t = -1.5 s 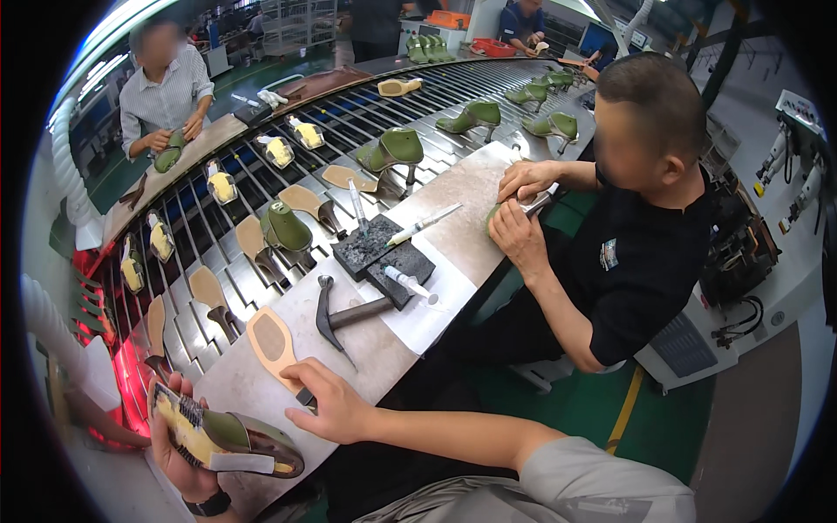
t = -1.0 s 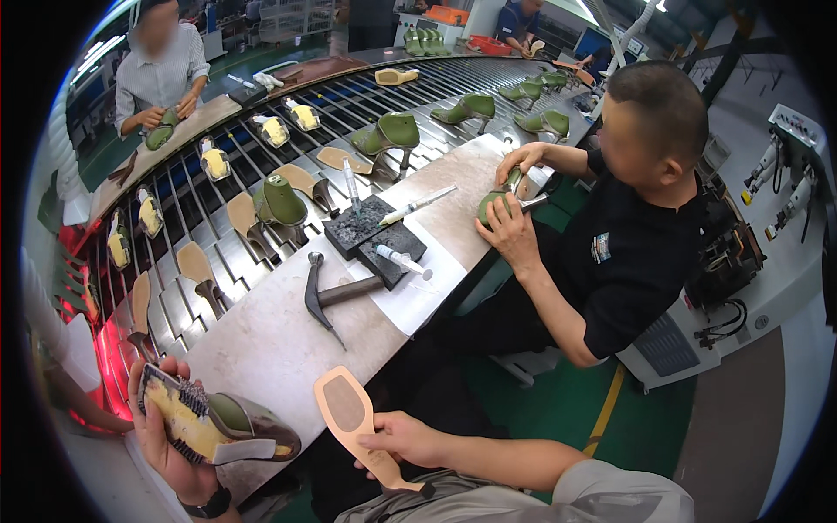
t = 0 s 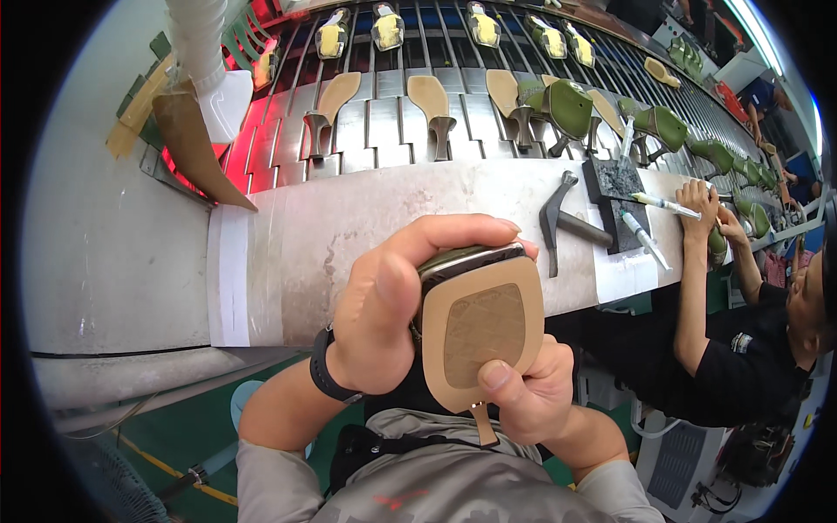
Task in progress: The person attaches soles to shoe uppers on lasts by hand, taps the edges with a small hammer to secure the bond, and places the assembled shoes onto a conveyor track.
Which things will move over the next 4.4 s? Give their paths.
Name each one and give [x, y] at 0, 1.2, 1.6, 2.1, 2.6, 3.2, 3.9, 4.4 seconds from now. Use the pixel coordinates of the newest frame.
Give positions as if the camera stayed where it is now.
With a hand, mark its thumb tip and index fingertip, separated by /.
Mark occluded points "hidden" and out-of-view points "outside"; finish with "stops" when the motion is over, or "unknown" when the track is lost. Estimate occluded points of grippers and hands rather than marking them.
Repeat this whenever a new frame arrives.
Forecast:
shoe upper on green last: [460, 265] [440, 275] [468, 259] [466, 256] [444, 222] [380, 282] [353, 269] [357, 217]
tan sole with metallic heel: [481, 337] [481, 334] [479, 333] [530, 238] [507, 256] [424, 343] [321, 325] [328, 277]
left hand: [391, 262]/[493, 221] [472, 320]/[495, 234] [433, 263]/[498, 228] [480, 123]/[523, 121] [460, 235]/[490, 136] [361, 296]/[396, 252] [293, 225]/[302, 226] [282, 253]/[276, 233]
right hand: [479, 362]/[465, 380] [479, 364]/[449, 367] [483, 364]/[464, 380] [553, 230]/[498, 248] [532, 252]/[485, 276] [436, 374]/[437, 374] [348, 364]/[373, 363] [367, 277]/[395, 282]

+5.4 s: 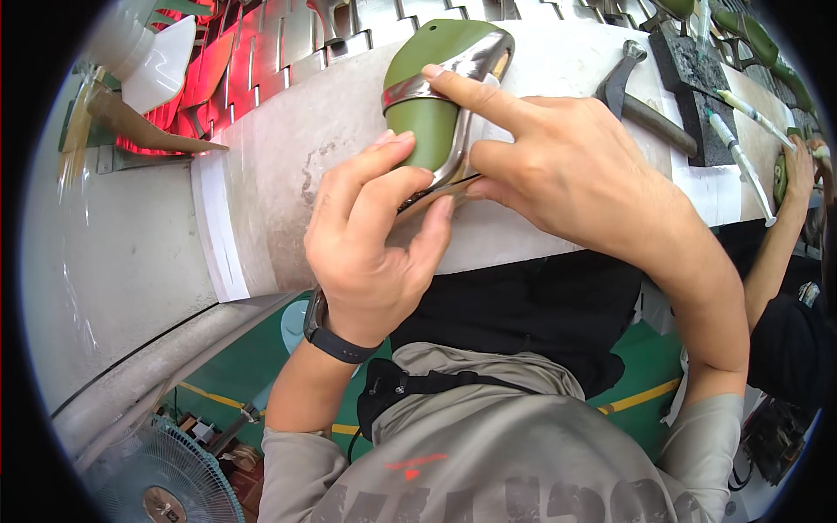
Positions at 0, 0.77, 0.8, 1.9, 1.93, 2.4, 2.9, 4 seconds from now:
shoe upper on green last: [434, 105] [413, 151] [410, 157] [350, 250] [354, 252] [410, 194] [421, 200] [437, 208]
tan sole with metallic heel: [451, 187] [480, 165] [475, 163] [380, 251] [381, 250] [451, 196] [478, 195] [489, 184]
left hand: [436, 193]/[420, 170] [473, 37]/[471, 18] [453, 38]/[464, 20] [299, 101]/[417, 126] [319, 95]/[419, 121] [429, 26]/[465, 54] [450, 37]/[475, 55] [463, 21]/[477, 40]
right hand: [495, 171]/[500, 155] [590, 138]/[588, 47] [578, 162]/[587, 51] [413, 225]/[384, 193] [413, 216]/[385, 182] [451, 109]/[449, 93] [427, 135]/[467, 115] [464, 160]/[516, 161]

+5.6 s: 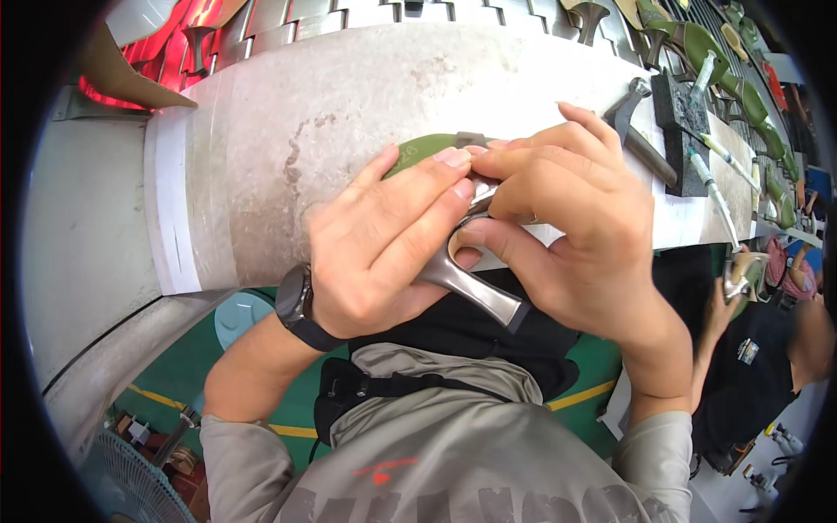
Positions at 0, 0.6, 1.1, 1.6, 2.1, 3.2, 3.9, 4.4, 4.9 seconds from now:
shoe upper on green last: [438, 157] [487, 136] [485, 135] [497, 135] [523, 137] [537, 151] [544, 156] [543, 154] [533, 154]
tan sole with metallic heel: [460, 261] [481, 212] [486, 222] [488, 228] [515, 193] [567, 166] [563, 177] [538, 199] [534, 188]
small cobbler's hammer: [628, 124] [628, 124] [628, 124] [628, 124] [628, 124] [710, 178] [683, 136] [664, 240] [538, 316]
left hand: [465, 239]/[465, 173] [450, 222]/[497, 135] [448, 225]/[497, 153] [473, 244]/[507, 151] [519, 202]/[492, 136] [535, 209]/[571, 80] [525, 202]/[573, 74] [524, 195]/[575, 76] [503, 201]/[569, 73]
right hand: [483, 221]/[515, 202] [500, 165]/[519, 109] [509, 192]/[518, 131] [514, 189]/[517, 99] [556, 184]/[579, 161] [706, 169]/[662, 134] [656, 127]/[627, 110] [608, 239]/[613, 186] [495, 279]/[530, 234]

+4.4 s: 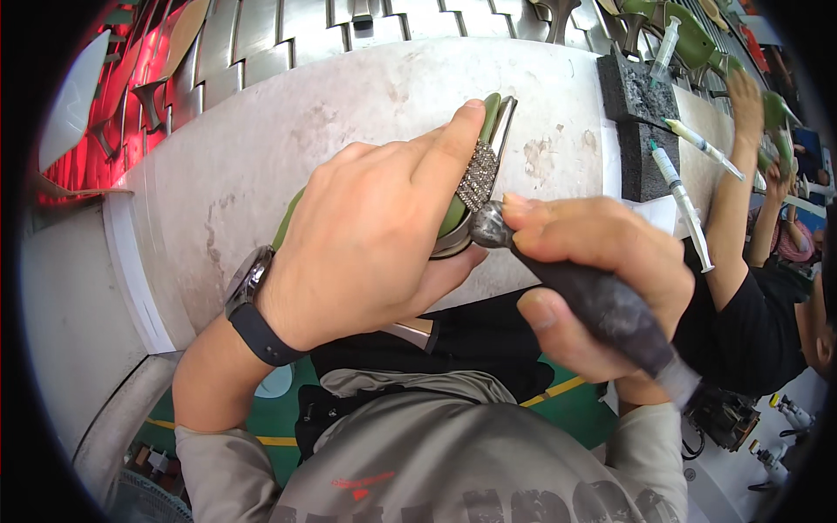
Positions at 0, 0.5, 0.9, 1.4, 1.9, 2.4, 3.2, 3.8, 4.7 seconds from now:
shoe upper on green last: [460, 196] [445, 201] [418, 198] [402, 206] [439, 196] [373, 141] [251, 315] [304, 370] [328, 277]
tan sole with metallic heel: [458, 248] [450, 238] [424, 256] [410, 255] [458, 228] [441, 115] [513, 408] [346, 333] [376, 256]
small cobbler's hammer: [595, 298] [459, 380] [442, 378] [435, 391] [609, 291] [589, 127] hidden outside [473, 468]
left hand: [450, 238]/[488, 98] [427, 249]/[474, 100] [407, 225]/[415, 150] [381, 210]/[401, 151] [447, 242]/[434, 111] [420, 220]/[373, 30] [527, 347]/[666, 328] [449, 408]/[442, 460] [404, 349]/[389, 349]
right hand: [522, 304]/[532, 236] [414, 340]/[437, 301] [401, 350]/[413, 314] [398, 352]/[408, 322] [558, 266]/[550, 217] [554, 89]/[532, 86] outside outside/[498, 495] [433, 453]/[444, 425]

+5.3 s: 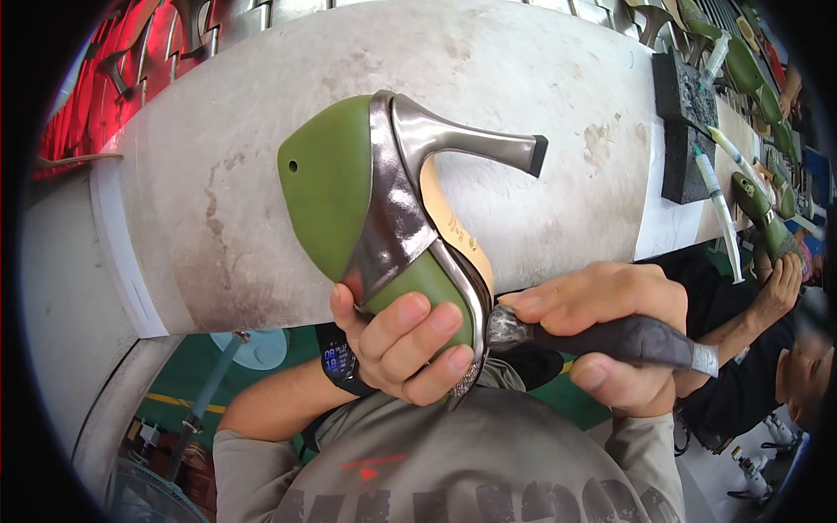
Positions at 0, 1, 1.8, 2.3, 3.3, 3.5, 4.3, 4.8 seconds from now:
shoe upper on green last: [386, 235] [372, 229] [378, 221] [384, 226] [277, 151] [374, 213] outside outside
tan sole with metallic heel: [455, 225] [448, 205] [476, 259] [448, 202] [290, 255] [373, 328] outside outside
small cobbler's hammer: [608, 340] [595, 232] [556, 232] [579, 225] [606, 157] stops
left hand: [455, 328]/[465, 342] [466, 338]/[476, 347] [474, 348]/[484, 353] [462, 326]/[469, 340] [112, 376]/[133, 205] [104, 304]/[219, 132] [418, 164]/[430, 100] [424, 164]/[426, 136]
right hand: [559, 368]/[553, 316] [509, 270]/[490, 219] [626, 203]/[572, 184] [588, 163]/[538, 175] [587, 255]/[572, 177] [656, 217]/[485, 118] [763, 72]/[765, 65] [732, 57]/[732, 61]

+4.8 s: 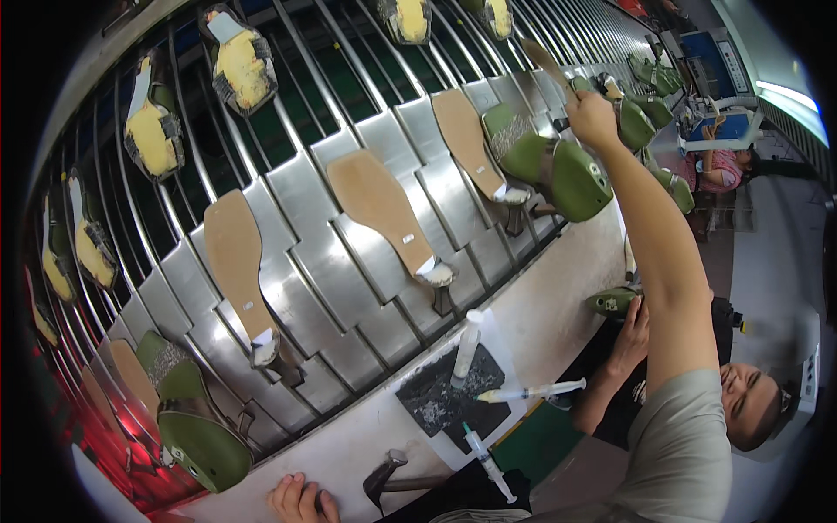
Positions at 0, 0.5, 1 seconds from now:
tan sole with metallic heel: [553, 72] outside outside
left hand: [321, 491]/[313, 485] [336, 502]/[326, 495] [329, 493]/[323, 489]
right hand: [569, 99]/[571, 97] [470, 18]/[491, 3] [493, 14]/outside

